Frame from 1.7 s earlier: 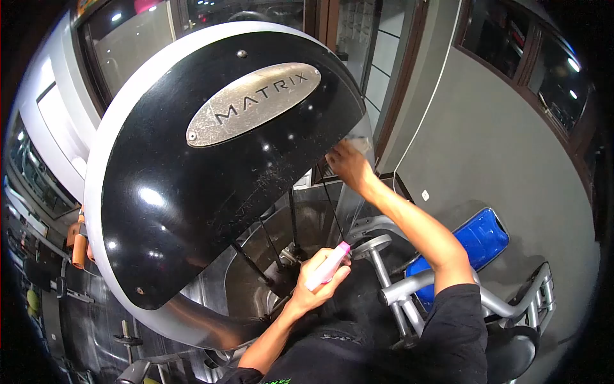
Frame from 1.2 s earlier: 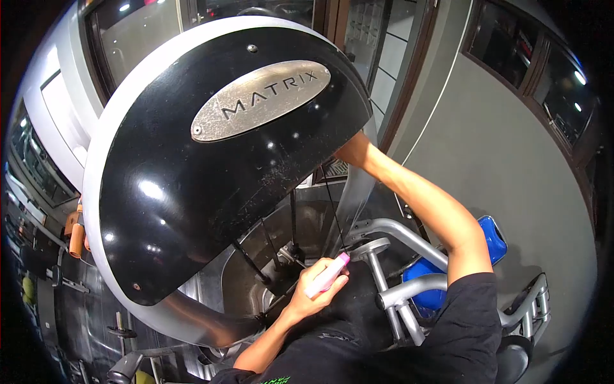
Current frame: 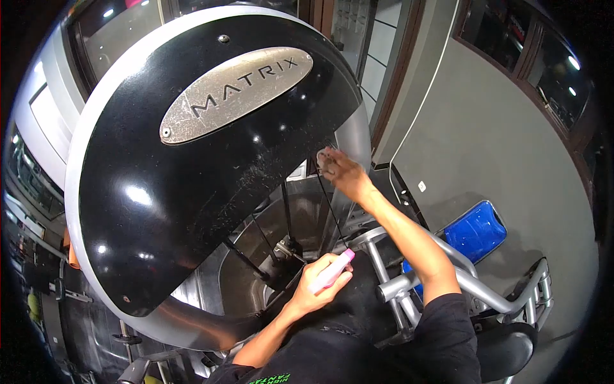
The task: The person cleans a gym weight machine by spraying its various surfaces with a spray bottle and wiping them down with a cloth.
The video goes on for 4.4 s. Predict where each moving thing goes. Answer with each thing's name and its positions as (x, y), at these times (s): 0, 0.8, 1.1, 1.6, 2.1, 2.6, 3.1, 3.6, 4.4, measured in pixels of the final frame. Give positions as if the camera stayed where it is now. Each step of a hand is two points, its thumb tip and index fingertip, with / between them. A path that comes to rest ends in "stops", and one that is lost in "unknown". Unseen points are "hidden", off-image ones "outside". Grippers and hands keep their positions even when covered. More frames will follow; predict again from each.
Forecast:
pink and white spray bottle: (332, 272) (349, 275) (347, 274) (348, 266) (335, 262) (319, 261) (320, 272) (321, 279) (318, 280)
off-white cleaning cloth: (326, 160) (340, 175) (356, 123) (380, 106) (361, 202) (355, 80) (358, 209) (351, 162) (354, 134)
left hand: (351, 275)/(349, 265) (364, 281)/(364, 269) (366, 279)/(365, 268) (364, 270)/(365, 262) (351, 267)/(351, 256) (336, 264)/(334, 253) (338, 275)/(336, 266) (338, 282)/(335, 273) (334, 283)/(332, 273)
right hand: (334, 174)/(322, 168) (349, 187)/(341, 182) (356, 149)/(350, 142) (387, 110)/(397, 87) (367, 196)/(367, 185) (369, 85)/(365, 62) (364, 198)/(364, 193) (351, 176)/(338, 165) (324, 150)/(321, 143)

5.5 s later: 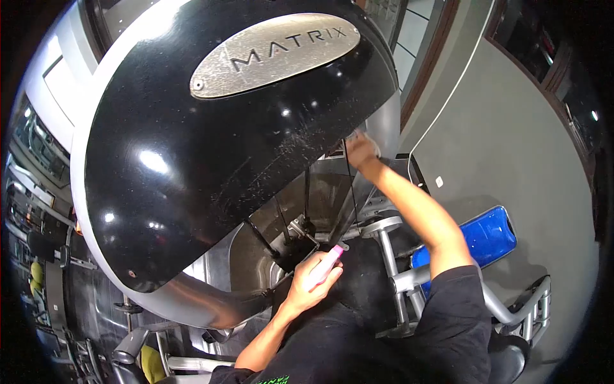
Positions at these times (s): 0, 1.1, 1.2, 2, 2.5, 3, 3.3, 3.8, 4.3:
pink and white spray bottle: (324, 267) (333, 258) (339, 259) (345, 271) (349, 272) (342, 267) (349, 267) (349, 270) (338, 288)
off-white cleaning cloth: (365, 142) (379, 118) (371, 128) (386, 151) (419, 118) (378, 194) (409, 132) (399, 137) (407, 156)
left hand: (342, 271)/(340, 260) (347, 264)/(349, 242) (352, 266)/(354, 246) (360, 276)/(362, 264) (362, 277)/(364, 266) (359, 272)/(359, 260) (367, 272)/(367, 261) (366, 275)/(365, 267) (357, 293)/(356, 285)
right hand: (348, 149)/(348, 144) (369, 139)/(360, 131) (375, 148)/(366, 140) (389, 168)/(379, 162) (425, 136)/(427, 115) (383, 187)/(384, 177) (412, 133)/(415, 119) (393, 163)/(394, 139) (399, 165)/(413, 151)

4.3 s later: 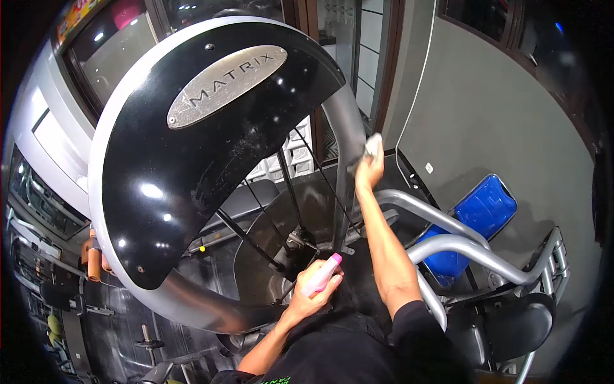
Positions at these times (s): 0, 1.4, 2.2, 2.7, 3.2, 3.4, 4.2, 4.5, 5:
pink and white spray bottle: (322, 275) (322, 370) (347, 377) (346, 365) (351, 350) (351, 345) (346, 329) (348, 331) (347, 334)
off-white cleaning cloth: (372, 148) (450, 345) (390, 351) (406, 353) (392, 360) (373, 354) (414, 361) (391, 348) (405, 376)
left hand: (341, 277)/(339, 270) (328, 378)/(330, 373) (355, 383)/(358, 378) (358, 370)/(360, 367) (361, 356)/(365, 349) (360, 352)/(363, 347) (355, 335)/(359, 330) (356, 338)/(360, 332) (356, 341)/(358, 337)
right hand: (367, 158)/(377, 142) (470, 355)/(472, 335) (381, 362)/(391, 347) (398, 363)/(408, 350) (399, 359)/(397, 350) (394, 344)/(383, 341) (408, 362)/(425, 359) (377, 364)/(381, 357) outside/(416, 371)

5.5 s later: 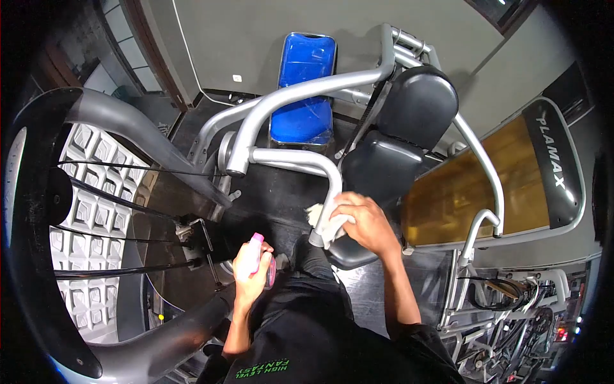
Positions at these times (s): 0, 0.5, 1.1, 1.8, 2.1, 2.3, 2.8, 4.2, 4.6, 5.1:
pink and white spray bottle: (254, 257) (264, 255) (267, 249) (274, 244) (272, 240) (264, 243) (243, 254) (255, 259) (260, 258) (265, 254)
off-white cleaning cloth: (328, 222) (333, 215) (315, 234) (338, 221) (344, 229) (316, 185) (245, 165) (303, 235) (335, 176) (356, 228)
left hand: (268, 253)/(265, 248) (278, 250)/(275, 245) (281, 246)/(277, 240) (288, 241)/(285, 237) (284, 236)/(281, 232) (276, 240)/(273, 234) (256, 247)/(252, 243) (270, 254)/(267, 248) (272, 254)/(270, 248) (276, 249)/(275, 243)
right hand: (346, 225)/(335, 215) (332, 221)/(345, 196) (327, 248)/(320, 225) (339, 230)/(344, 210) (342, 238)/(346, 216) (327, 204)/(314, 187) (263, 191)/(259, 183) (318, 235)/(299, 231) (350, 199)/(334, 179) (361, 230)/(361, 218)

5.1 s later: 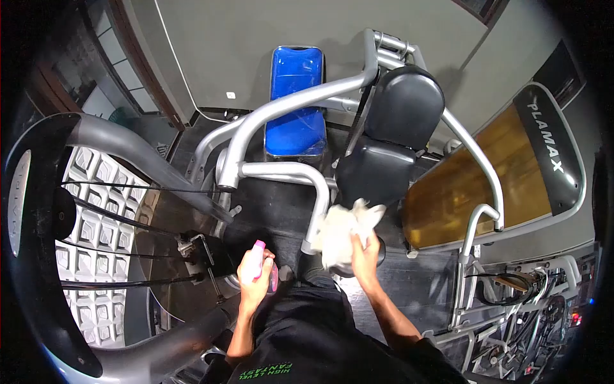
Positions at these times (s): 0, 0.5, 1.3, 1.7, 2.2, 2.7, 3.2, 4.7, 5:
pink and white spray bottle: (257, 263) (252, 273) (236, 268) (232, 264) (230, 255) (219, 233) (196, 221) (183, 169) (182, 173)
off-white cleaning cloth: (345, 233) (309, 174) (242, 158) (266, 167) (328, 195) (333, 164) (266, 162) (252, 163) (247, 179)
left hand: (268, 259)/(266, 253) (267, 269)/(264, 264) (248, 262)/(244, 256) (242, 258)/(239, 252) (239, 250)/(236, 243) (231, 226)/(229, 222) (208, 210)/(205, 206) (193, 163)/(191, 160) (193, 168)/(191, 163)
right hand: (351, 235)/(350, 223) (321, 202)/(305, 185) (256, 168)/(244, 152) (286, 189)/(265, 183) (337, 197)/(336, 182) (338, 173)/(345, 159) (278, 191)/(262, 167) (257, 185)/(245, 166) (254, 179)/(246, 165)

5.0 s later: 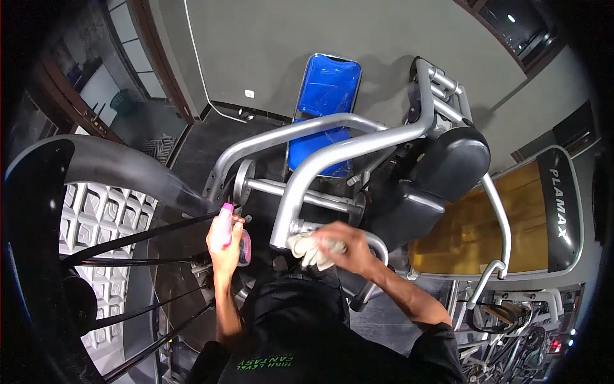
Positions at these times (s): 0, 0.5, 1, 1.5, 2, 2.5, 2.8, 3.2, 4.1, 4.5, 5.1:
pink and white spray bottle: (225, 228) (227, 230) (238, 234) (239, 236) (240, 237) (238, 238) (236, 237) (233, 237) (266, 221) (265, 224) (259, 236)
off-white cleaning cloth: (314, 250) (276, 214) (277, 203) (276, 202) (278, 201) (277, 197) (268, 212) (305, 173) (389, 222) (389, 222) (289, 179)
left hand: (240, 223)/(236, 216) (243, 229)/(238, 224) (252, 239)/(248, 233) (253, 240)/(249, 235) (252, 242)/(249, 238) (250, 242)/(248, 239) (249, 242)/(246, 238) (248, 238)/(245, 231) (281, 224)/(273, 223) (280, 227)/(275, 222) (271, 239)/(269, 233)
right hand: (320, 249)/(314, 235) (294, 227)/(281, 222) (297, 219)/(280, 214) (299, 211)/(280, 209) (302, 218)/(287, 210) (303, 212)/(287, 210) (298, 227)/(274, 226) (319, 207)/(300, 194) (397, 231)/(397, 220) (396, 231)/(397, 221) (313, 196)/(296, 179)

